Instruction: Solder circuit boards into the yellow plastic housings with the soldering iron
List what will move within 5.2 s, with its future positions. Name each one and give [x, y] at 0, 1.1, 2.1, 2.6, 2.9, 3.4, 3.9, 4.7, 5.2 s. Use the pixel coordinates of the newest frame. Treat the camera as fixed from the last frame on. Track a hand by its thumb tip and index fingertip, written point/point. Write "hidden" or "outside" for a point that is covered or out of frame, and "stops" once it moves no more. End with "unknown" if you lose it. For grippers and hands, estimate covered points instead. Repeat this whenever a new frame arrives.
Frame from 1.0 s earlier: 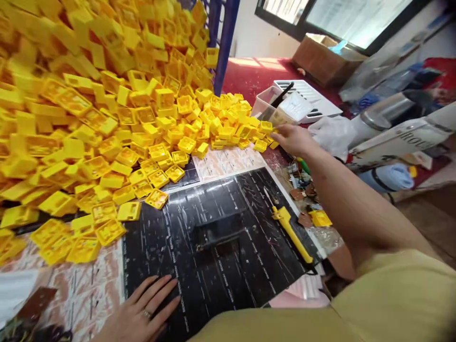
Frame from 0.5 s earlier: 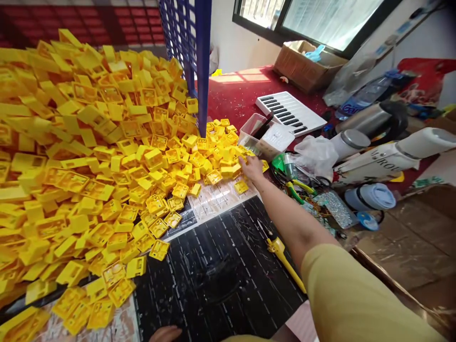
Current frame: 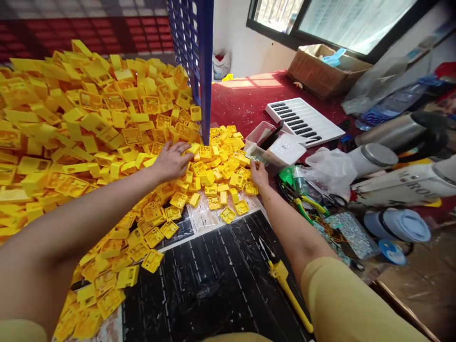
heap of yellow plastic housings: [135, 161] [127, 195] [111, 185] [122, 154] [122, 154] [122, 154] [122, 154] [122, 154] [123, 161]
left hand: [189, 160]/[193, 155] [119, 208]/[123, 202] [162, 270]/[160, 275] [141, 273]/[149, 270] [139, 273]/[146, 274] [137, 267]/[149, 267] [138, 268]/[148, 270] [248, 245]/[258, 239] [215, 230]/[214, 225]
right hand: [248, 164]/[252, 162] [179, 210]/[184, 202] [195, 241]/[189, 226] [198, 122]/[201, 117] unknown

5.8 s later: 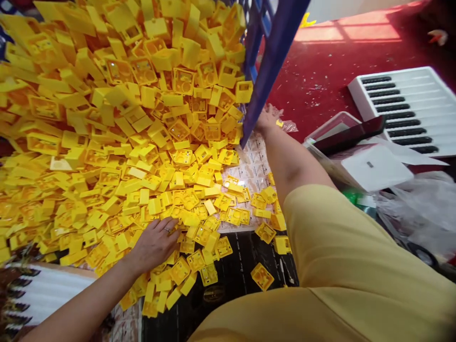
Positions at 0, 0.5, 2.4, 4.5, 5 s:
heap of yellow plastic housings: [135, 152] [153, 173] [157, 160] [109, 194] [75, 189]
yellow plastic housing: [279, 123] [252, 150] [248, 169] hidden hidden
yellow plastic housing: [262, 276] [262, 276] [272, 280] hidden hidden
left hand: [175, 235]/[178, 231] [213, 256]/[226, 244] [260, 291]/[266, 289] [28, 223]/[38, 208] outside/[23, 238]
right hand: [246, 115]/[251, 108] [255, 160]/[258, 156] unknown

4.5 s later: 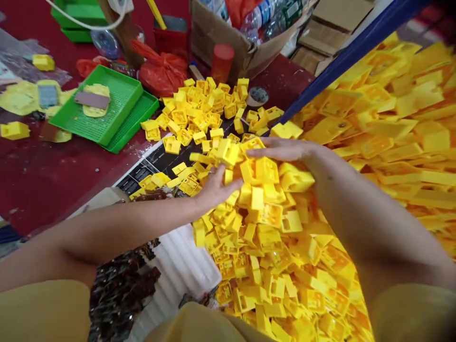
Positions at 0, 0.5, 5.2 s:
heap of yellow plastic housings: [285, 204] [299, 193] [293, 201]
left hand: [243, 185]/[237, 166] [256, 227]/[264, 216] [273, 149]/[278, 151]
right hand: [243, 152]/[240, 150] [267, 126]/[263, 128] [280, 177]/[280, 161]

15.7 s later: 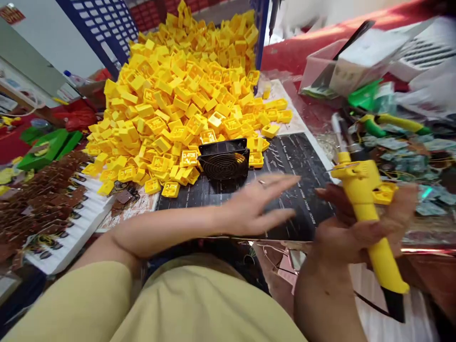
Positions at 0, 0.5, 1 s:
yellow soldering iron: [366, 209] [318, 208] [282, 208]
left hand: [295, 204]/[307, 179] [212, 162]/[222, 142] [205, 161]/[217, 139]

